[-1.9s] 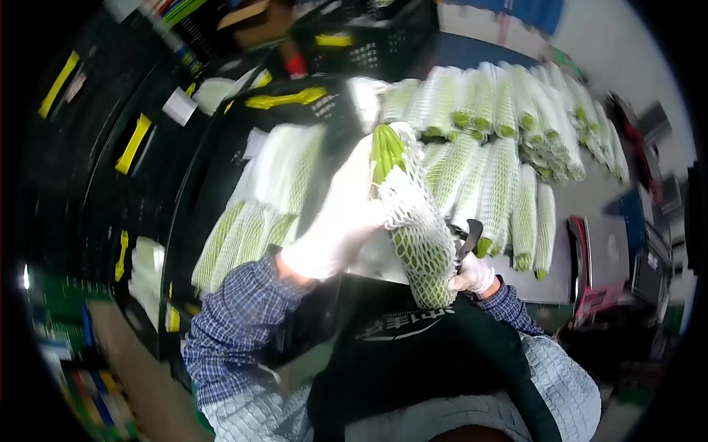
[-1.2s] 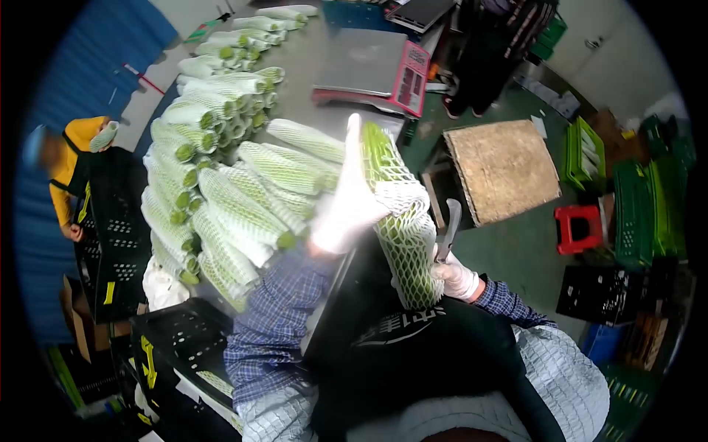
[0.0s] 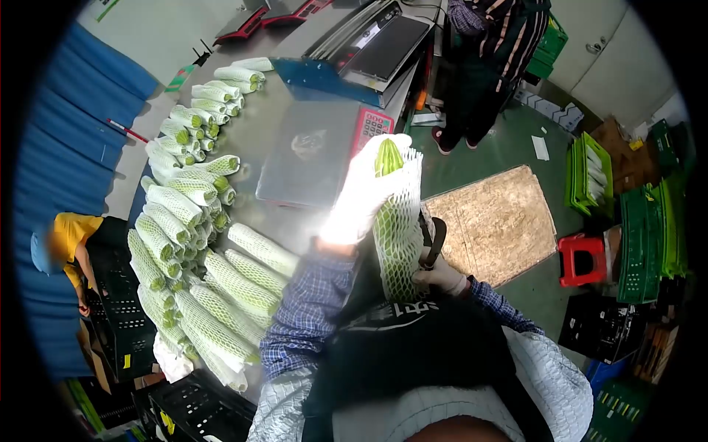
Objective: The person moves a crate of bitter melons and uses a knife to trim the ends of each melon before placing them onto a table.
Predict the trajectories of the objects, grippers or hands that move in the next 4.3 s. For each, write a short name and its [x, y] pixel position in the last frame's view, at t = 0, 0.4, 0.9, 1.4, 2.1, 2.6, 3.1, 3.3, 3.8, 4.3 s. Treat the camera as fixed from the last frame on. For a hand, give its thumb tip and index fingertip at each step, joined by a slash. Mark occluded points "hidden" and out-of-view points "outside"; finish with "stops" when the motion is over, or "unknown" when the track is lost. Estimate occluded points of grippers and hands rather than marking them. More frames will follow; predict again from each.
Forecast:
curved knife: [436, 245] [429, 237] [423, 233] [420, 231] [349, 257] outside outside outside [229, 405] [230, 418]
bitter melon in foam net: [399, 221] [386, 215] [374, 213] [366, 210] [279, 280] outside outside hidden hidden hidden
left hand: [411, 171]/[409, 146] [370, 153]/[387, 137] [347, 158]/[364, 139] [332, 162]/[355, 136] [207, 282]/[222, 239] outside outside outside outside outside
right hand: [411, 279]/[394, 251] [406, 273]/[385, 245] [401, 272]/[381, 240] [395, 269]/[378, 238] [351, 308]/[324, 293] outside outside outside [241, 414]/[243, 413] [241, 426]/[245, 421]

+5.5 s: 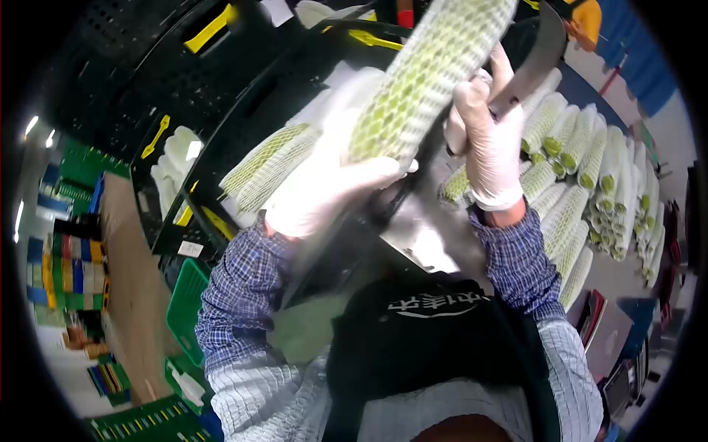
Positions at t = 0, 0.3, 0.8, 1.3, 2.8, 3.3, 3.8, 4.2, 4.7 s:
curved knife: [524, 77] [494, 88] [478, 150] [455, 154] [512, 218] [535, 245] [581, 235] [585, 220] [586, 224]
bitter melon in foam net: [429, 72] [424, 117] [438, 136] [426, 134] [486, 150] [474, 180] [456, 199] [453, 189] [438, 174]
left hand: [388, 161]/[387, 104] [447, 121]/[457, 102] [454, 105]/[471, 112] [425, 96]/[437, 102] [524, 198]/[513, 151] [501, 206]/[493, 143] [490, 157]/[502, 141] [497, 138]/[517, 136] [473, 129]/[497, 132]
right hand: [454, 88]/[471, 49] [457, 110]/[452, 77] [472, 160]/[475, 154] [465, 164]/[465, 154] [524, 172]/[551, 147] [503, 237]/[514, 214] [537, 209]/[547, 176] [541, 203]/[549, 170] [541, 209]/[550, 169]

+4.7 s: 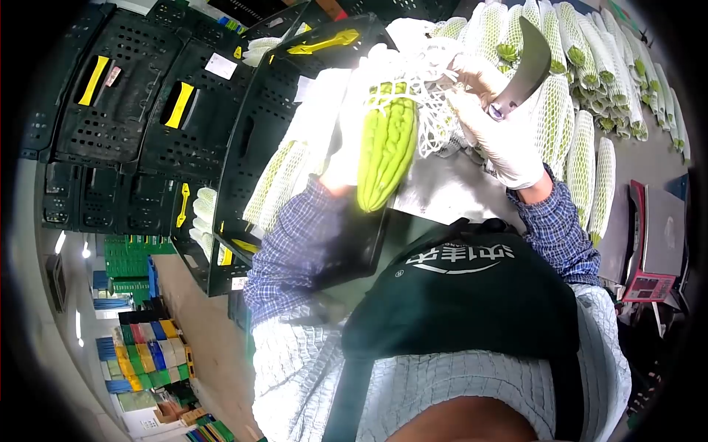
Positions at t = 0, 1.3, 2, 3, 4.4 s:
curved knife: [518, 88] [440, 143] [453, 157] [475, 128] [284, 208]
bitter melon in foam net: [393, 127] hidden hidden hidden [244, 315]
bitter melon in foam net: [281, 186] [281, 186] [288, 176] [249, 139] [244, 155]
left hand: [365, 75]/[397, 64] [234, 199]/[233, 191] [298, 193]/[280, 181] [266, 164]/[249, 152] [254, 156]/[219, 143]
right hand: [451, 100]/[444, 62] [427, 169]/[419, 170] [442, 184]/[426, 176] [456, 160]/[445, 160] [297, 182]/[278, 175]

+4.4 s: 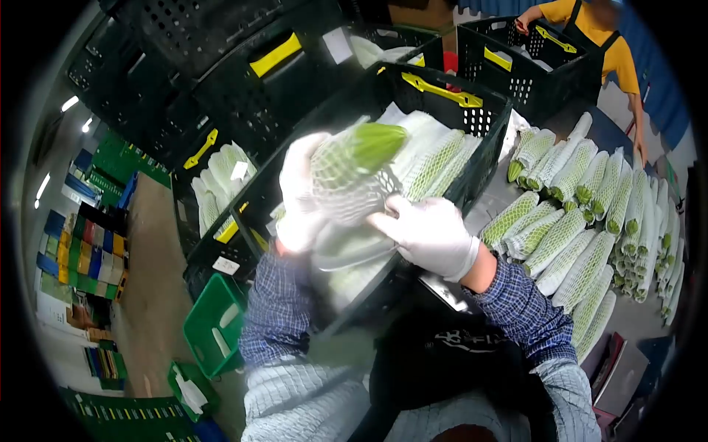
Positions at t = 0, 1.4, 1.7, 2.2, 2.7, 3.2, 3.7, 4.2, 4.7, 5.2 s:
curved knife: [363, 252] [444, 238] [476, 206] [440, 195] [473, 147] [473, 232] [518, 255] [601, 362] hidden hidden
bitter melon in foam net: [352, 171] [376, 161] [257, 152] [378, 165] [360, 182] [396, 193] [462, 211] [605, 315] [606, 316] [599, 309]
left hand: [352, 175]/[326, 136] [355, 174]/[336, 142] [240, 141]/[248, 121] [318, 137]/[358, 133] [338, 151]/[359, 148] [354, 165]/[417, 151] [440, 233]/[437, 184] [457, 244]/[447, 198] [412, 186]/[409, 159] [378, 231]/[367, 211]
right hand: [389, 233]/[375, 215] [461, 200]/[455, 175] [471, 189]/[467, 168] [473, 187]/[462, 139] [467, 167]/[462, 151] [444, 283]/[418, 210] [499, 295]/[468, 255] [588, 359]/[592, 340] [588, 346]/[600, 338] [601, 329]/[612, 314]

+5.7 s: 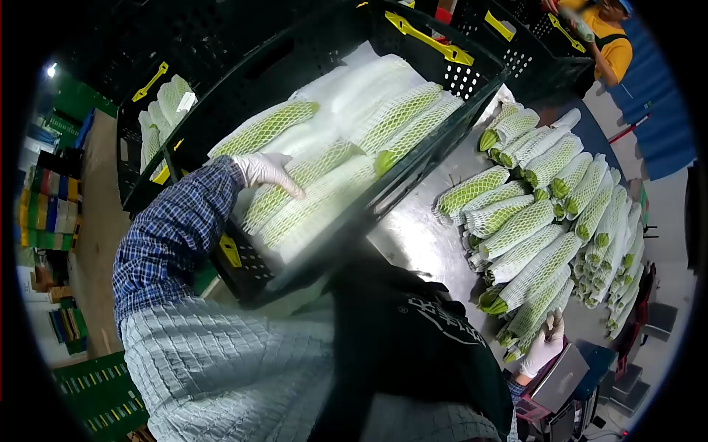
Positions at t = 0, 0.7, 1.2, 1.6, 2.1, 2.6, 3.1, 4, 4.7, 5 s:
curved knife: hidden [525, 200] [298, 317] [265, 327] [307, 235] [318, 232] [447, 191] [452, 74] [525, 341] [525, 321]
bitter melon in foam net: [553, 309] [557, 330] [557, 330] [557, 330] [557, 330] hidden hidden hidden hidden hidden
bitter melon in foam net: [301, 183] [376, 70] [262, 87] [281, 72] [356, 139] [341, 143] [215, 63] [295, 107] [555, 255] [550, 346]
left hand: [302, 199]/[306, 177] [378, 193]/[381, 77] [245, 157]/[312, 70] [300, 145]/[313, 63] [323, 113]/[311, 80] [313, 108]/[310, 84] [230, 59]/[243, 40] [260, 68]/[309, 73] [361, 136]/[376, 105] [339, 111]/[345, 94]
right hand: [549, 321]/[559, 310] [512, 158]/[588, 73] [318, 229]/[303, 192] [304, 273]/[219, 225] [359, 209]/[343, 193] [363, 210]/[356, 182] [455, 165]/[466, 140] [457, 90]/[458, 68] [519, 314]/[561, 251] [536, 348]/[560, 347]

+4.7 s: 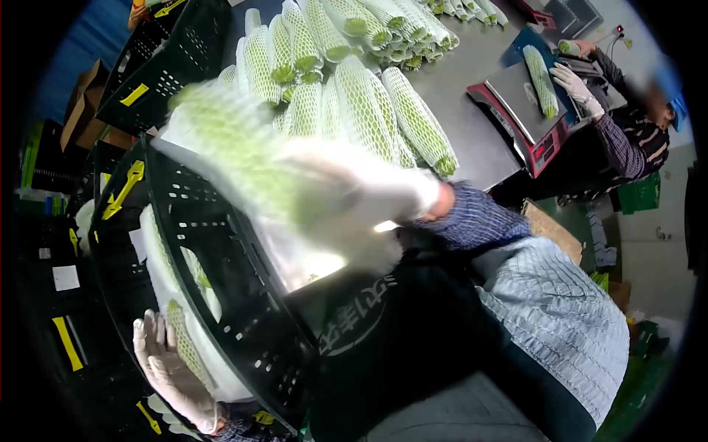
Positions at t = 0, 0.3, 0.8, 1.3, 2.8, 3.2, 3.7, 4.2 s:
curved knife: [382, 227] [364, 209] [342, 187] [326, 172] [261, 269] [257, 278] [220, 246] [158, 276]
bitter melon in foam net: [265, 171] [469, 118] [448, 118] stops
bitter melon in foam net: [157, 261] [157, 261] [157, 261] [157, 261] [121, 388] [132, 353] [150, 344] [157, 352]
left hand: [148, 355]/[138, 319] [152, 328]/[144, 313] [166, 324]/[160, 316] [179, 280]/[166, 286] [166, 369]/[127, 356] [173, 354]/[135, 348] [179, 355]/[143, 348] [189, 342]/[151, 344]
right hand: [325, 243]/[274, 149] [465, 138]/[478, 101] [462, 112]/[462, 87] [357, 186]/[326, 170] [292, 267]/[260, 269] [288, 277]/[258, 276] [236, 286]/[196, 260] [162, 330]/[144, 299]

